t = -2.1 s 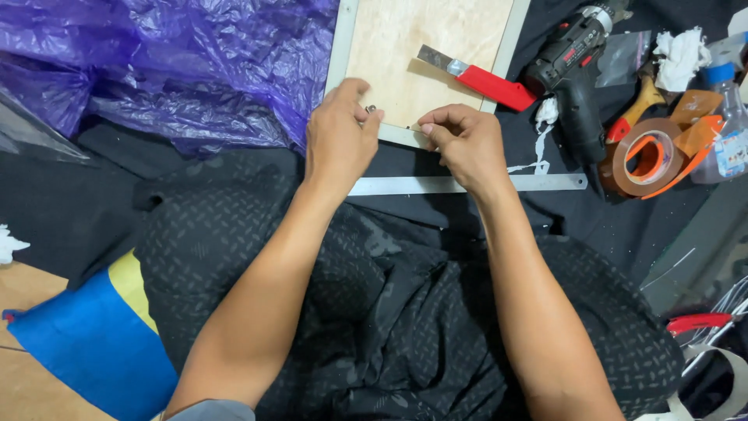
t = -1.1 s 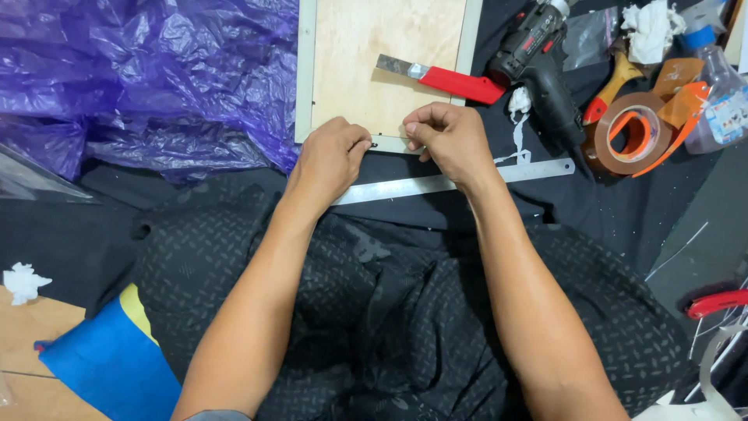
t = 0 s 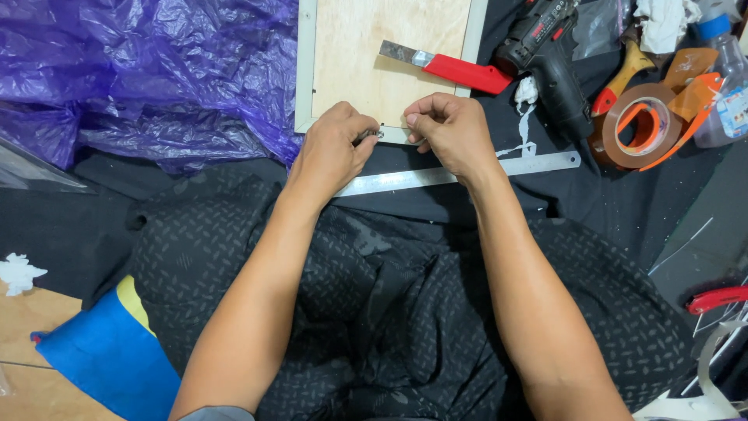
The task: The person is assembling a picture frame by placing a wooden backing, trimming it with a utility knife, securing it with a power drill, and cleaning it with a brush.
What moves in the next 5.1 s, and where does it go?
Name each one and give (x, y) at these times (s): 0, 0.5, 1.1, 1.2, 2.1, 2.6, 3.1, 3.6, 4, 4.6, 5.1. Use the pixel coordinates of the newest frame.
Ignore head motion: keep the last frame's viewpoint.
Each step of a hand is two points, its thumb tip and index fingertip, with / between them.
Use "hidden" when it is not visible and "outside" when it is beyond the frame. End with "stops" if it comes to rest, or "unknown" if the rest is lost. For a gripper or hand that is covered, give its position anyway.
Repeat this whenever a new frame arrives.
black cordless drill: (542, 51) (542, 51) (566, 5) (571, 12) (520, 173) (476, 191) (459, 192) (471, 195) (472, 183) (471, 181) (464, 176)
small metal ring hanger: (378, 134) (384, 130) (392, 124) stops
left hand: (373, 138)/(378, 132) (384, 109)/(389, 107) (358, 84)/(361, 81) (354, 81)/(361, 74) (361, 81)/(374, 88) (371, 91)/(385, 102) (375, 97)/(384, 108) (397, 136)/(409, 129) (401, 149)/(406, 130) (399, 148)/(401, 130) (396, 145)/(399, 128)
right hand: (411, 120)/(409, 120) (397, 112)/(396, 104) (552, 64)/(591, 11) (557, 60)/(597, 23) (476, 213)/(486, 207) (458, 214)/(462, 221) (447, 214)/(463, 222) (470, 226)/(490, 216) (474, 216)/(499, 218) (472, 211)/(497, 217) (464, 206)/(501, 212)

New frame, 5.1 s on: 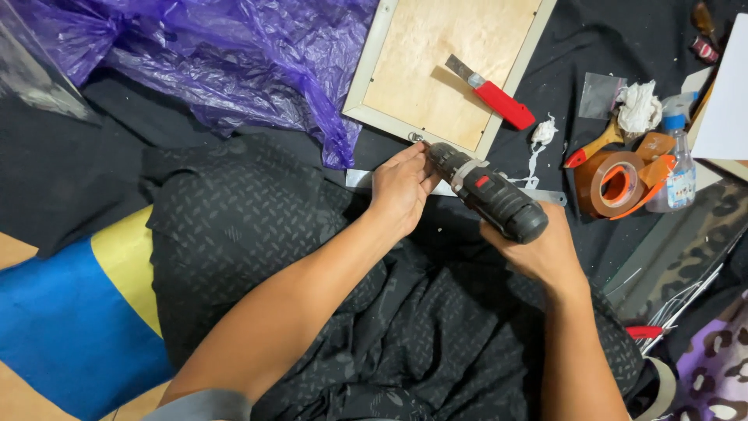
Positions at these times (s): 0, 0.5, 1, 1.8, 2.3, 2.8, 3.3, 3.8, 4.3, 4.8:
black cordless drill: (491, 194) (491, 182) (489, 186) (489, 189) (486, 187) (487, 183) (490, 174) (486, 154) (472, 139) (483, 140)
left hand: (421, 154)/(420, 141) (418, 149)/(418, 140) (415, 144)/(420, 140) (415, 145)/(418, 140) (414, 144)/(417, 139) (415, 143)/(418, 139) (415, 140)/(419, 135) (417, 135)/(423, 130) (436, 134)/(467, 148) (448, 145)/(482, 160)
right hand: (480, 220)/(506, 232) (467, 209)/(491, 231) (465, 213)/(489, 223) (471, 213)/(488, 213) (466, 212)/(487, 223) (466, 212)/(490, 219) (473, 206)/(499, 217) (475, 190)/(509, 192) (465, 178)/(481, 193) (484, 182)/(483, 178)

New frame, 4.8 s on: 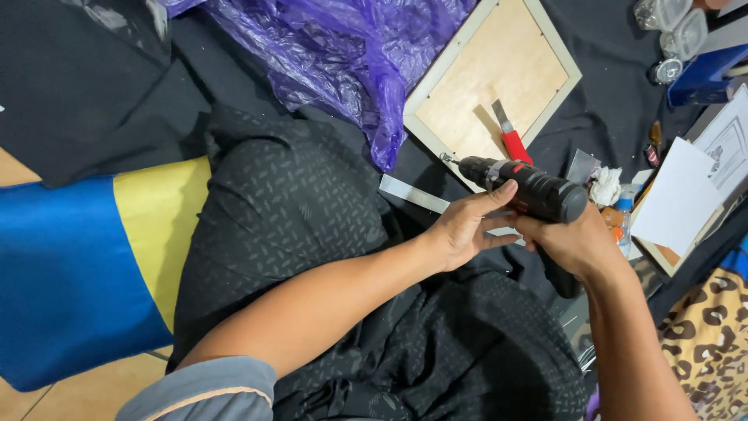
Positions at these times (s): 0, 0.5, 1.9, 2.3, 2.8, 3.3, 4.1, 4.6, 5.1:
black cordless drill: (528, 189) (529, 188) (531, 188) (530, 187) (531, 186) (531, 181) (526, 177) stops
left hand: (509, 186)/(523, 206) (505, 182)/(517, 199) (510, 183)/(523, 202) (509, 182)/(520, 201) (441, 157)/(440, 173) (447, 163)/(444, 163) (446, 167)/(449, 165) stops
right hand: (520, 225)/(518, 222) (520, 226)/(524, 207) (518, 219)/(523, 207) (517, 219)/(521, 208) (521, 212)/(527, 206) (520, 208)/(525, 194) (514, 208)/(515, 189) (515, 206)/(521, 186) (520, 203)/(524, 186)

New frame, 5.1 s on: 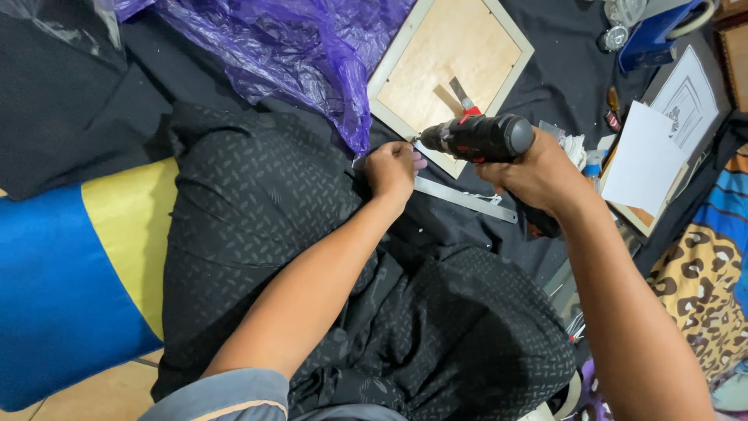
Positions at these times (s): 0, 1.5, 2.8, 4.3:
right hand: (481, 169)/(483, 153) (484, 171)/(488, 145) (471, 168)/(501, 150) (470, 170)/(500, 147)

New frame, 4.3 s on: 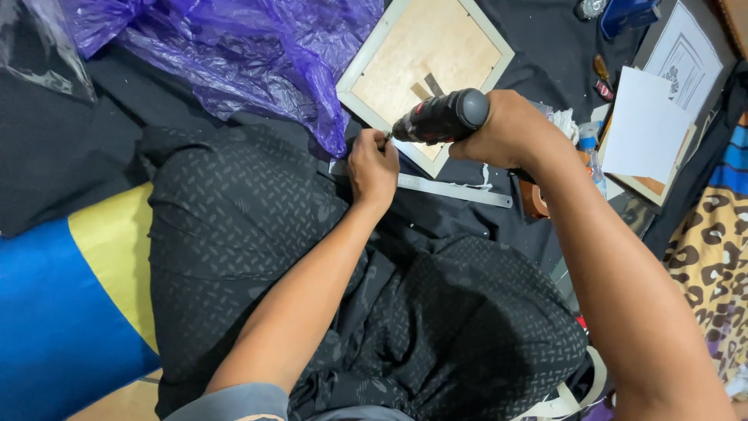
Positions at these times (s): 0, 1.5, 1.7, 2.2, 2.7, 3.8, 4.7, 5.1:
wooden picture frame: (424, 72) (424, 72) (424, 72) (424, 72) (424, 72) (437, 73) (435, 46) (456, 54)
black cordless drill: (444, 119) (435, 118) (453, 125) (531, 219) (562, 218) stops
paintbrush with red-tipped handle: hidden hidden hidden (547, 174) (547, 174) (578, 150) (548, 125) (511, 125)
small metal ring hanger: (387, 137) hidden hidden (398, 134) (398, 134) (398, 134) (421, 124) (441, 135)
left hand: (388, 144)/(382, 139) (387, 144)/(387, 137) (390, 146)/(389, 140) (409, 150)/(388, 131) (434, 80)/(407, 52) (415, 95)/(383, 51) (428, 43)/(404, 11) (456, 69)/(435, 28)
right hand: (443, 158)/(473, 131) (451, 154)/(473, 125) (470, 157)/(492, 129) (508, 244)/(529, 217) (476, 210)/(495, 182) (558, 166)/(576, 171) (524, 146)/(518, 151) (491, 139)/(481, 153)

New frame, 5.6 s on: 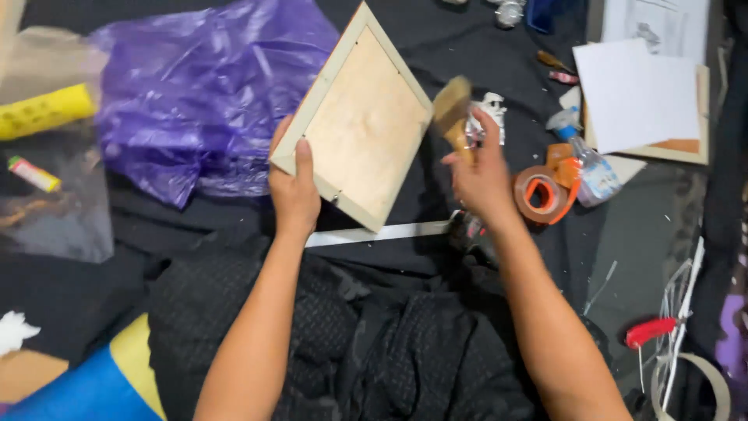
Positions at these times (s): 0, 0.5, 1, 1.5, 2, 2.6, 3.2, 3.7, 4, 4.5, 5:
wooden picture frame: (354, 119) (353, 124) (344, 129) (354, 117) (361, 122) (365, 132) (352, 129) (353, 119) (349, 122) (357, 109) (405, 139)
paintbrush with red-tipped handle: (456, 119) (378, 173) (397, 191) (370, 182) (350, 130) (368, 82) (442, 118) (427, 153) (417, 173) (452, 228) (488, 233)
small metal ring hanger: (335, 200) (331, 205) (318, 208) (318, 207) (318, 205) (319, 207) (319, 210) (317, 204) (317, 205) (330, 194) (430, 205)
left hand: (304, 140)/(292, 121) (282, 147)/(291, 125) (271, 148)/(281, 129) (265, 145)/(287, 127) (263, 144)/(285, 128) (268, 143)/(291, 130) (264, 145)/(285, 133) (262, 144)/(285, 133) (257, 142)/(280, 134) (241, 146)/(263, 131) (301, 153)/(291, 139)
right hand: (456, 155)/(464, 130) (391, 184)/(381, 157) (396, 191)/(391, 178) (372, 193)/(366, 177) (364, 120)/(363, 118) (390, 67)/(386, 68) (458, 94)/(459, 100) (434, 144)/(430, 146) (416, 173)/(415, 170) (453, 197)/(450, 181) (490, 175)/(485, 180)

